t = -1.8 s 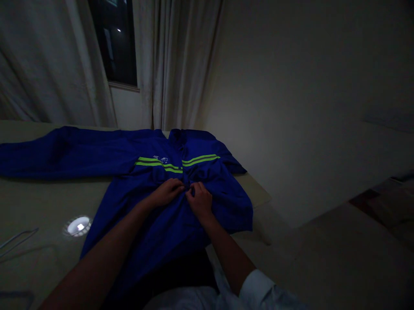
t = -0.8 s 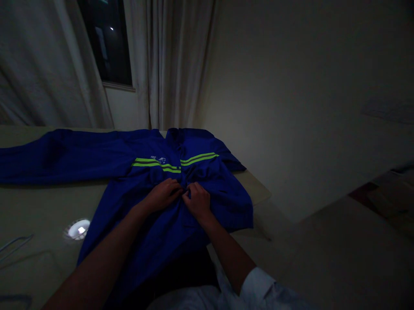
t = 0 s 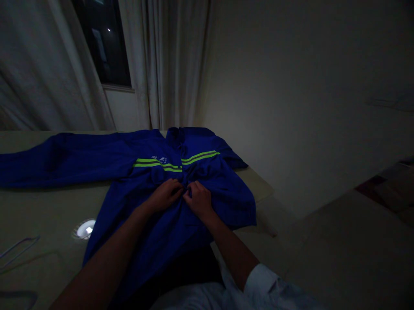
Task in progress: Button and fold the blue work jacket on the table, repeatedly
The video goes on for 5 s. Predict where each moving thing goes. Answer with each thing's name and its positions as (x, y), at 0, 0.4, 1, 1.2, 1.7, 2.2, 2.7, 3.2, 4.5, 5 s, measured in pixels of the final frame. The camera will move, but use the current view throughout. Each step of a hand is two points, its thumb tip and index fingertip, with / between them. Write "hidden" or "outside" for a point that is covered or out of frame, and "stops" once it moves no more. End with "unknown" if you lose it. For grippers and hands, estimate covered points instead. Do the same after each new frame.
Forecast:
blue work jacket with neon stripes: (182, 189) (182, 190) (181, 190) (181, 190) (182, 189) (183, 190) (184, 191) (190, 195) (185, 182) (181, 180)
left hand: (182, 190)/(181, 194) (182, 189)/(182, 194) (179, 189)/(181, 193) (179, 189)/(180, 194) (179, 188)/(181, 193) (181, 189)/(183, 193) (185, 194)/(185, 196) (194, 238)/(196, 204) (188, 158)/(182, 153) (177, 139)/(174, 134)
right hand: (188, 191)/(187, 189) (188, 192)/(186, 190) (186, 194)/(184, 191) (186, 193)/(184, 191) (188, 191)/(185, 189) (188, 191)/(186, 189) (200, 182)/(202, 179) (210, 217)/(206, 205) (192, 219)/(187, 202) (171, 184)/(177, 181)

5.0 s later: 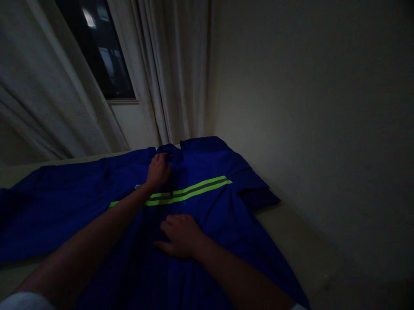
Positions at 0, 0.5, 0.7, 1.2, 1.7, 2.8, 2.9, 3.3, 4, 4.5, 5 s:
blue work jacket with neon stripes: (171, 232) (171, 233) (172, 233) (171, 231) (168, 224) (164, 272) (166, 273) (173, 245) (177, 238) stops
left hand: (171, 163)/(168, 155) (170, 154)/(161, 152) (167, 154)/(164, 148) (180, 168)/(173, 160) (170, 164)/(175, 154) outside/(163, 279) (159, 300)/(162, 276) (162, 229)/(165, 222) (169, 214)/(175, 210) (169, 215)/(177, 212) (171, 214)/(179, 210)
right hand: (151, 248)/(165, 235) (156, 226)/(166, 205) (155, 229)/(167, 205) (158, 226)/(168, 205) (157, 216)/(166, 197) (200, 300)/(194, 263) (195, 292)/(189, 265) (174, 232)/(173, 211) (185, 211)/(183, 207) (185, 214)/(184, 210) (180, 214)/(179, 212)

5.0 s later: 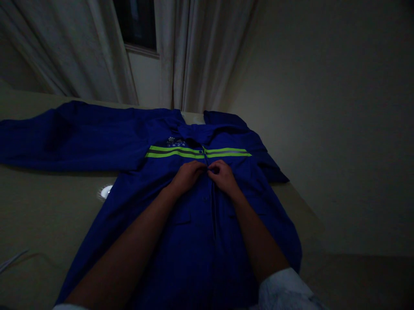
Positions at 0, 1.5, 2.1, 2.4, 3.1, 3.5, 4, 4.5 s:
left hand: (202, 169)/(207, 169) (202, 166)/(207, 164) (202, 167)/(204, 163) (202, 166)/(200, 160) (201, 166)/(199, 162) (195, 167)/(200, 161) (200, 195)/(204, 190) (202, 199)/(206, 200)
right hand: (208, 172)/(207, 170) (205, 168)/(205, 166) (203, 168)/(203, 167) (204, 168)/(202, 166) (203, 171)/(201, 167) (207, 170)/(210, 169) (208, 203)/(210, 198) (216, 199)/(214, 196)

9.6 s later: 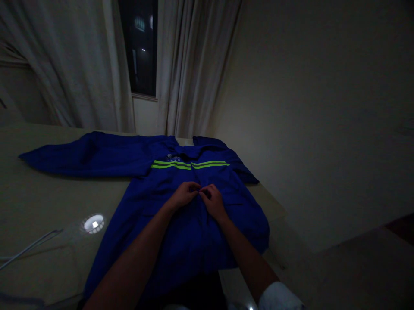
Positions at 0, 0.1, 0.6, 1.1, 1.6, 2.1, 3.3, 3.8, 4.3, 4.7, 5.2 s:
left hand: (198, 192)/(202, 188) (199, 191)/(202, 187) (197, 191)/(200, 185) (197, 192)/(200, 186) (198, 191)/(199, 185) (198, 191)/(199, 187) (196, 205)/(198, 201) (204, 223)/(206, 226) (202, 226)/(207, 227) (203, 220)/(207, 224) (204, 219)/(205, 222)
right hand: (201, 192)/(200, 192) (201, 191)/(199, 191) (202, 193)/(196, 193) (199, 195)/(199, 190) (198, 194)/(197, 192) (199, 192)/(200, 192) (213, 226)/(209, 220) (218, 226)/(214, 220) (215, 222)/(211, 220) stops

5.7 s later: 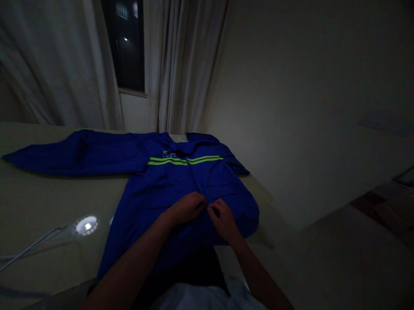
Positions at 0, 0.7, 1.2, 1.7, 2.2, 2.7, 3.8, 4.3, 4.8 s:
left hand: (203, 206)/(204, 209) (203, 205)/(207, 205) (202, 207)/(204, 207) (201, 205)/(203, 200) (201, 205)/(203, 200) (198, 208)/(201, 203) (200, 204)/(202, 201) stops
right hand: (208, 207)/(206, 210) (207, 208)/(206, 208) (204, 210)/(205, 210) (205, 207)/(205, 207) (206, 207)/(207, 209) (206, 211)/(203, 214) (203, 212)/(201, 217) (203, 213)/(201, 210) (203, 212)/(203, 209)

